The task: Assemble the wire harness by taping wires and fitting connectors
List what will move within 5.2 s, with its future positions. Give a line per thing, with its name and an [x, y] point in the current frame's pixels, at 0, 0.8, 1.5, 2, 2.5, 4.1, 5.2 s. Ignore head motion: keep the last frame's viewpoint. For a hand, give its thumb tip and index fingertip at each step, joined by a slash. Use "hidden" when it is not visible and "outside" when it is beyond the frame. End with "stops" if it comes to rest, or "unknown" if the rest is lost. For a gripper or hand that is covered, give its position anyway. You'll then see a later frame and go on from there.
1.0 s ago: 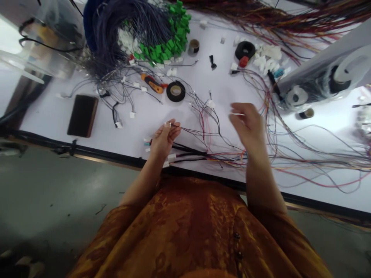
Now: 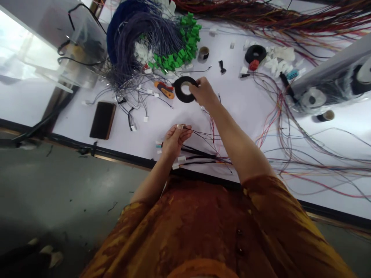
black tape roll: [185, 89] [191, 140] [192, 136] [215, 128] [203, 142] [220, 141] [219, 149]
black wire branch with small white connector: [192, 130] [191, 128] [195, 130] [200, 131] [199, 126] [196, 125] [210, 126]
left hand: [182, 124]/[184, 127] [187, 119]/[186, 123] [191, 122]/[188, 126] [192, 132]/[189, 127] [204, 124]/[202, 127] [208, 125]/[206, 130] [220, 126]/[214, 130]
right hand: [190, 89]/[193, 85] [193, 153]/[191, 140] [200, 151]/[199, 140] [218, 128]/[219, 122] [206, 152]/[206, 141] [217, 149]/[219, 135] [222, 146]/[221, 143]

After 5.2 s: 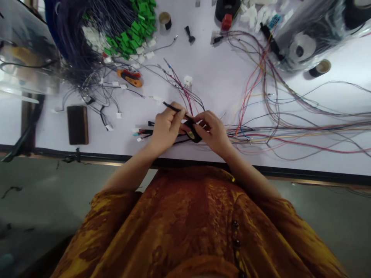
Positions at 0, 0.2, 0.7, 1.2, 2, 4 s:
black tape roll: [192, 132] [187, 123] [186, 107] [208, 113] [192, 140] hidden
black wire branch with small white connector: [174, 108] [172, 102] [189, 127] [170, 107] [183, 91] [168, 110]
left hand: [183, 106]/[183, 112] [186, 104]/[185, 111] [190, 129]/[192, 128] [181, 111]/[182, 109] [192, 108]/[191, 113] [189, 117]/[182, 117]
right hand: [195, 129]/[193, 125] [194, 127]/[194, 124] [191, 99]/[197, 105] [208, 110]/[210, 105] [187, 141]/[186, 125] [182, 126]/[183, 129]

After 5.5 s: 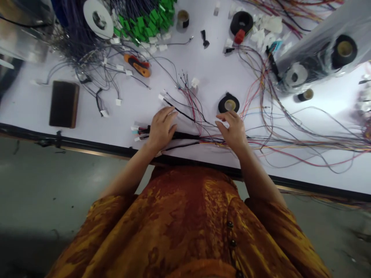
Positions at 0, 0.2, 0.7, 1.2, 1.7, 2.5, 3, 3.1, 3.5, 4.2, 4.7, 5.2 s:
black wire branch with small white connector: [179, 110] [180, 110] [175, 110] [195, 119] stops
white multi-pin connector with red wires: [195, 83] [195, 83] [195, 83] [195, 83] [199, 101] [204, 127] [201, 120] [191, 125] [176, 111] [180, 120] [175, 117] [171, 123]
bunch of loose red and black wire ends: [188, 93] [188, 93] [188, 93] [194, 93] [191, 97] [192, 97] [195, 97] [195, 97] [195, 97] [197, 94] [194, 94] [194, 94]
left hand: [176, 124]/[178, 113] [181, 123]/[187, 118] [190, 123]/[193, 120] [201, 122]/[200, 117] [197, 121]/[196, 116] [196, 122]/[199, 118] [188, 104]/[185, 98] [186, 112]/[187, 111] [187, 117]/[183, 110] [187, 122]/[185, 115] [183, 117]/[181, 111] [179, 131]/[182, 117]
right hand: [216, 121]/[215, 118] [206, 113]/[204, 117] [208, 123]/[206, 123] [203, 130]/[201, 125] [207, 136]/[202, 136] [212, 135]/[208, 138] [211, 132]/[202, 130] [205, 137]/[195, 135] [212, 123]/[210, 117] [207, 115]/[205, 110] [261, 78]/[259, 75] [203, 122]/[199, 129]

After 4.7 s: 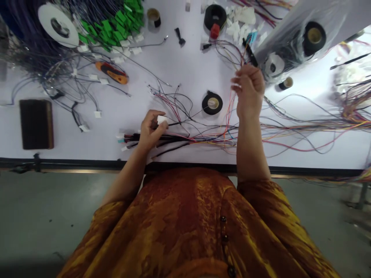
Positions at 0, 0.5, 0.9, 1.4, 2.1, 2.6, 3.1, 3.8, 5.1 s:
black wire branch with small white connector: [173, 124] [173, 124] [173, 124] [173, 124] [173, 124] [173, 124] [173, 124] [144, 111] [153, 96]
white multi-pin connector with red wires: [162, 120] [158, 129] [153, 123] [144, 126] [143, 120] [140, 115] [171, 126] hidden hidden
bunch of loose red and black wire ends: [173, 101] [173, 101] [173, 101] [173, 101] [173, 101] [173, 101] [173, 101] [171, 92] [170, 100]
left hand: [167, 122]/[165, 115] [163, 139]/[163, 124] [162, 134]/[151, 119] [150, 137]/[141, 128] [134, 119]/[143, 118] [128, 102]/[142, 107] [177, 126]/[176, 125] [177, 124]/[179, 124] [177, 122]/[178, 126]
right hand: [240, 72]/[238, 70] [185, 126]/[183, 133] [179, 118]/[182, 123] [209, 105]/[203, 114] [159, 137]/[154, 106] [179, 142]/[173, 141] [197, 122]/[195, 108] [184, 110]/[184, 113] [182, 118]/[179, 119]

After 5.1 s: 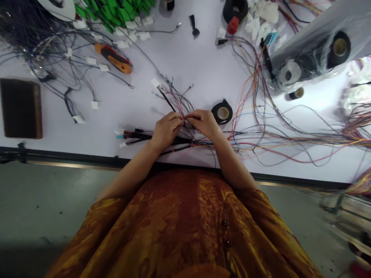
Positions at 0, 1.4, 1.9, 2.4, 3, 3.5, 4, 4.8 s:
black wire branch with small white connector: [166, 100] [164, 107] [170, 107] [170, 107] [171, 106] [167, 106] [160, 109] [149, 118]
bunch of loose red and black wire ends: [180, 101] [179, 98] [192, 99] [190, 100] [185, 98] [178, 97] [177, 100] [195, 95]
left hand: [182, 123]/[183, 127] [187, 122]/[182, 128] [186, 124]/[182, 130] [184, 123]/[183, 128] [183, 121]/[181, 122] [185, 120]/[184, 120] [177, 118]/[162, 96] [177, 120]/[164, 97]
right hand: [187, 120]/[184, 120] [188, 114]/[191, 119] [198, 96]/[199, 108] [226, 85]/[217, 97] [189, 102]/[186, 105] [190, 105]/[192, 111] [234, 102]/[234, 95] [203, 94]/[206, 88]

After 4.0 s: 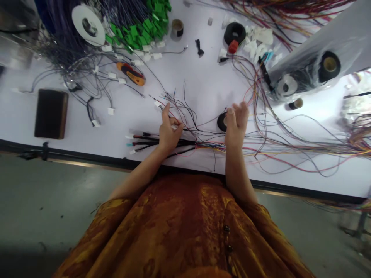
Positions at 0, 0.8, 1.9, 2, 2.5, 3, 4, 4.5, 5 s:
black wire branch with small white connector: [169, 114] [177, 126] stops
white multi-pin connector with red wires: [174, 127] [175, 130] [157, 110] [157, 109] [157, 108] [159, 110] [160, 109] [157, 111] [158, 113]
bunch of loose red and black wire ends: [183, 108] [200, 105] [186, 99] stops
left hand: [182, 124]/[170, 104] [182, 126]/[172, 105] [150, 98]/[159, 103] [149, 97]/[158, 101] [152, 105]/[155, 102] [155, 107]/[159, 105] [160, 102]/[159, 103] [153, 100]/[157, 103] [152, 101]/[159, 106]
right hand: [234, 110]/[235, 104] [206, 103]/[209, 98] [168, 109]/[172, 113] [168, 111]/[171, 115] [171, 113]/[174, 120] [167, 114]/[171, 121] [182, 122]/[182, 126] [225, 133]/[221, 132] [213, 141]/[211, 142]

